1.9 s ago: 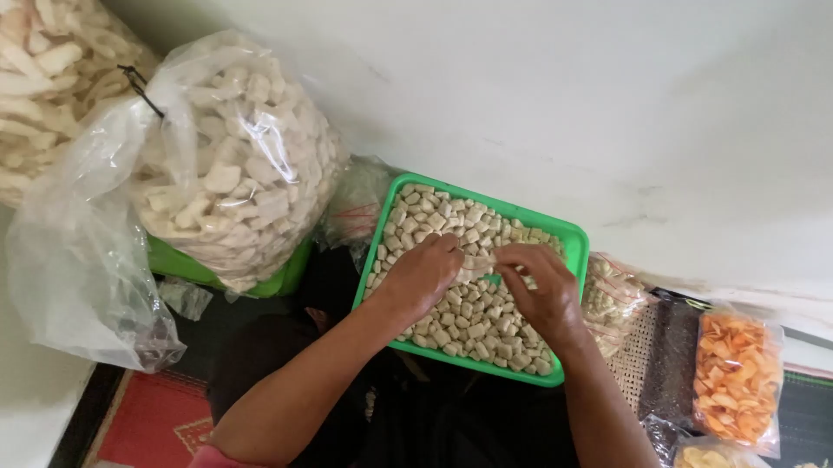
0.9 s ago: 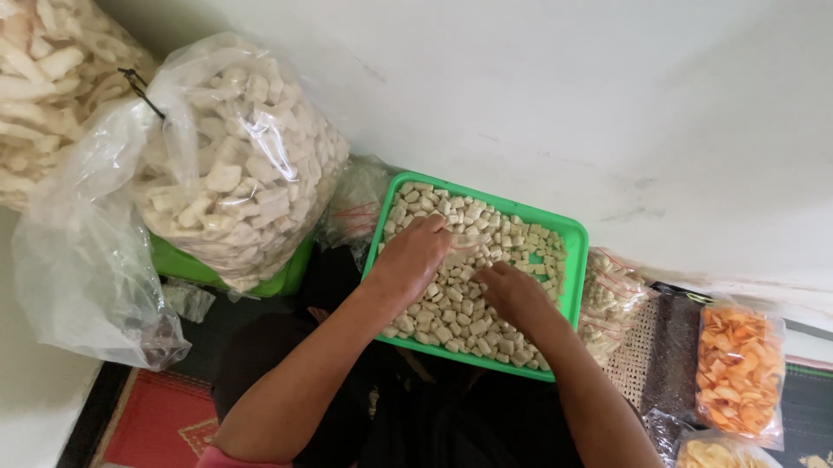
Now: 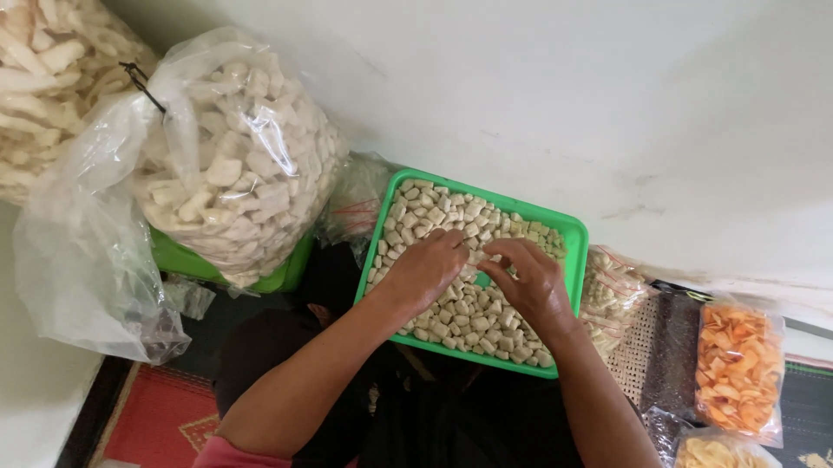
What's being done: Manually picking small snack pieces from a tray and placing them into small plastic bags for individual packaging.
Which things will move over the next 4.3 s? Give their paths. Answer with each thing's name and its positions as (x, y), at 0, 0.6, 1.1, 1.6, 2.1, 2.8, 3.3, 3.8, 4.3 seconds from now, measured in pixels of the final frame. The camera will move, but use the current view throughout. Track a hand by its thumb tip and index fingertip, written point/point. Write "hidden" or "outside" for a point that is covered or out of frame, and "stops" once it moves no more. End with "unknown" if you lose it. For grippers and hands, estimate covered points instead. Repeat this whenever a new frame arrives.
small clear zip bag: (471, 259) (476, 255) (468, 242) (467, 246) (480, 255) stops
left hand: (450, 256)/(452, 259) (446, 256)/(452, 256) (438, 235)/(440, 242) (439, 237)/(440, 246) (449, 247)/(452, 254) (448, 251)/(455, 254) (460, 250)/(459, 257) (457, 244)/(454, 255) (451, 245)/(452, 252)
right hand: (479, 260)/(485, 249) (503, 248)/(483, 246) (475, 281)/(473, 275) (492, 281)/(479, 273) (506, 253)/(502, 242) (489, 261)/(486, 251) (514, 255)/(500, 239) (513, 288)/(508, 279) (499, 287)/(498, 276)

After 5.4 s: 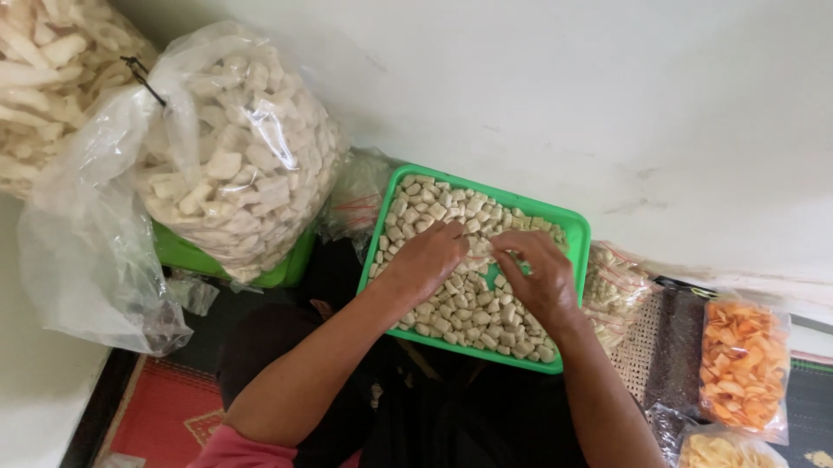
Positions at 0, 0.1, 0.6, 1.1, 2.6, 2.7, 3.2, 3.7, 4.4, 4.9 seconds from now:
right hand: (497, 248)/(497, 244) (484, 250)/(481, 247) (509, 244)/(489, 245) (511, 248)/(501, 232) (480, 249)/(477, 245) (490, 250)/(476, 245) (542, 236)/(530, 225) (510, 260)/(507, 249) (492, 250)/(474, 250) (519, 245)/(503, 231)

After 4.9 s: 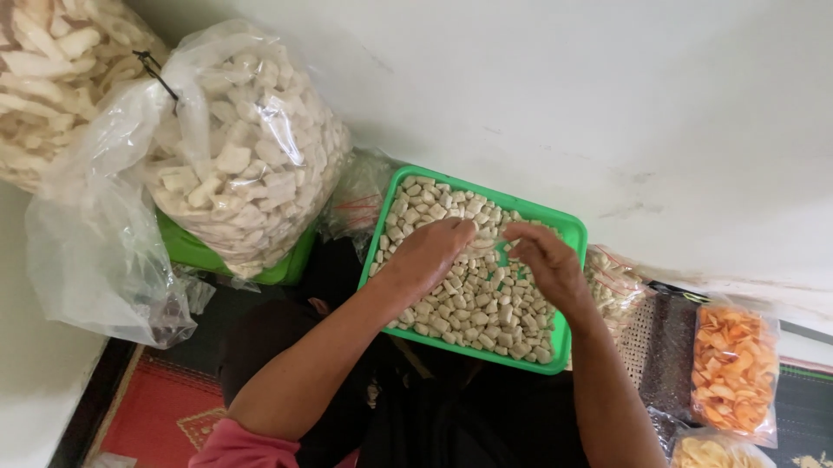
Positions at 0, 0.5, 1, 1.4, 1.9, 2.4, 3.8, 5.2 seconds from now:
left hand: (451, 246)/(465, 238) (454, 229)/(449, 231) (455, 232)/(450, 239) (460, 238)/(460, 245) (478, 245)/(478, 249) (465, 233)/(461, 236) (473, 245)/(474, 250) (467, 240)/(468, 241)
right hand: (522, 245)/(505, 231) (490, 285)/(484, 270) (478, 295)/(470, 283) (524, 252)/(520, 234) (500, 253)/(495, 248) (518, 257)/(507, 242) (491, 250)/(487, 244) (501, 272)/(502, 263)

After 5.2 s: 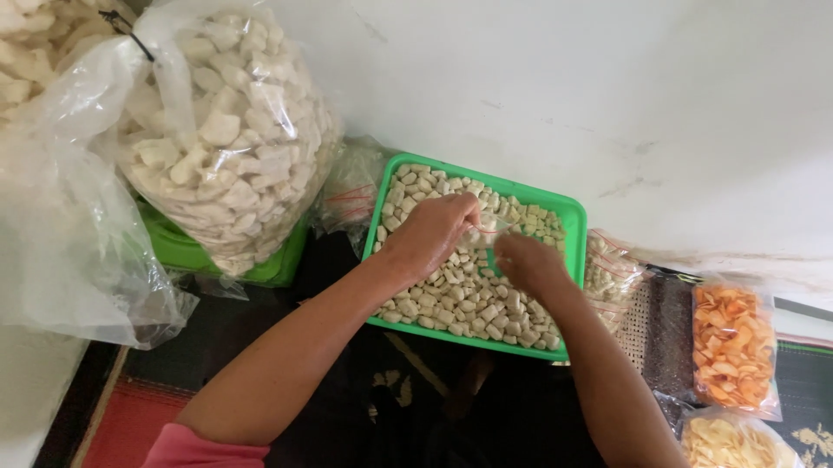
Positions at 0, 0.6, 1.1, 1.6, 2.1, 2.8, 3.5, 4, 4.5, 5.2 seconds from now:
small clear zip bag: (479, 230) (484, 243) (485, 243) (479, 257) (477, 254) (515, 255) (641, 291) (625, 287) hidden hidden
left hand: (471, 225)/(472, 225) (476, 233)/(479, 234) (471, 227)/(478, 231) (481, 243)/(478, 243) (477, 248)/(478, 246) (482, 244)/(484, 240) (455, 238)/(458, 232) (453, 243)/(455, 237) (466, 238)/(469, 235) (485, 213)/(502, 201)
right hand: (502, 261)/(502, 252) (503, 238)/(495, 228) (500, 245)/(505, 238) (500, 249)/(499, 243) (495, 244)/(491, 230) (542, 241)/(541, 242) (666, 301)/(665, 295) (644, 297)/(640, 288) (566, 193)/(553, 182) (342, 180)/(345, 178)

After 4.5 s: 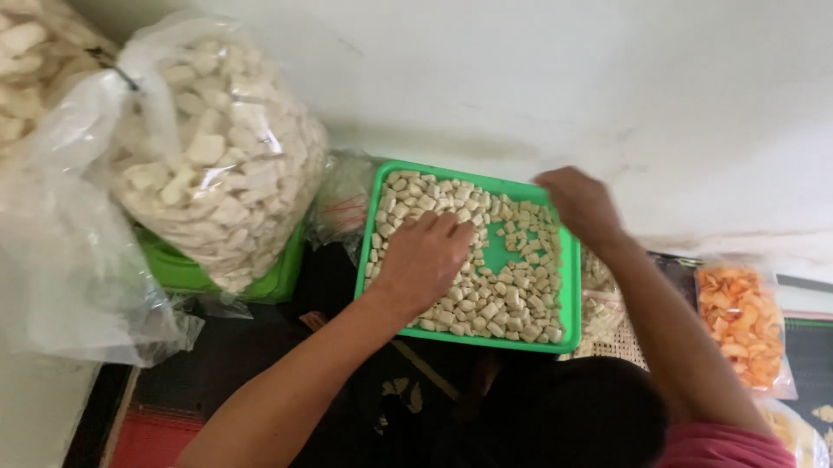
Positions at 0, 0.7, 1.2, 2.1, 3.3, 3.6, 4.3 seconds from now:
small clear zip bag: hidden hidden (351, 175) (452, 230) (470, 256) (470, 261) (473, 251)
left hand: (455, 238)/(459, 234) (464, 212)/(479, 198) (467, 218)/(485, 203) (446, 228)/(442, 233) (480, 271)/(457, 265) (486, 276)/(455, 269) (464, 260)/(454, 264)
right hand: (553, 187)/(540, 178) (335, 192)/(337, 189) (351, 161)/(354, 159) (490, 233)/(482, 202) (506, 248)/(499, 236) (489, 258)/(483, 243) (492, 250)/(485, 238)

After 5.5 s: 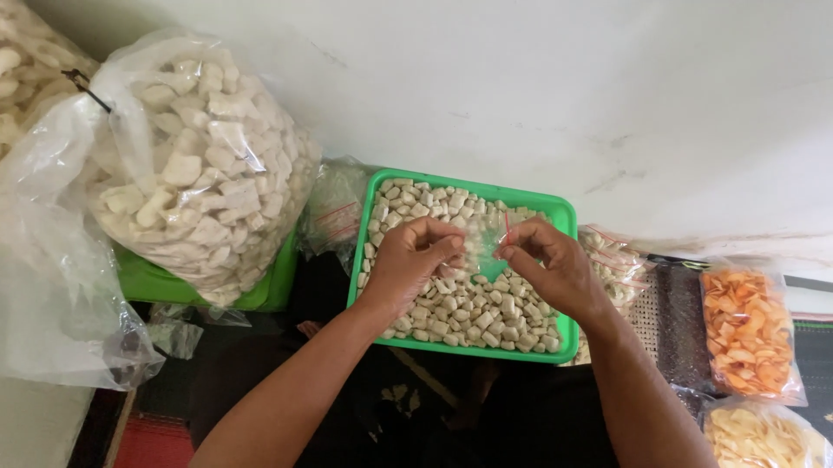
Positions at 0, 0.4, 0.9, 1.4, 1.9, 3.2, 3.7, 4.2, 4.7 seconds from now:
small clear zip bag: (479, 242) (477, 252) (470, 273) (469, 262) (422, 213) (453, 239) (465, 241) (459, 248) (462, 240)
left hand: (460, 241)/(459, 234) (460, 249)/(451, 247) (457, 281)/(468, 267) (450, 274)/(451, 268) (390, 213)/(393, 216) (425, 241)/(427, 251) (429, 246)/(433, 253) (436, 250)/(436, 252) (430, 242)/(431, 247)
right hand: (507, 253)/(508, 244) (500, 270)/(493, 264) (482, 283)/(486, 287) (474, 272)/(490, 271) (453, 306)/(430, 276) (509, 232)/(501, 219) (499, 229)/(500, 207) (466, 242)/(459, 235) (474, 242)/(465, 221)

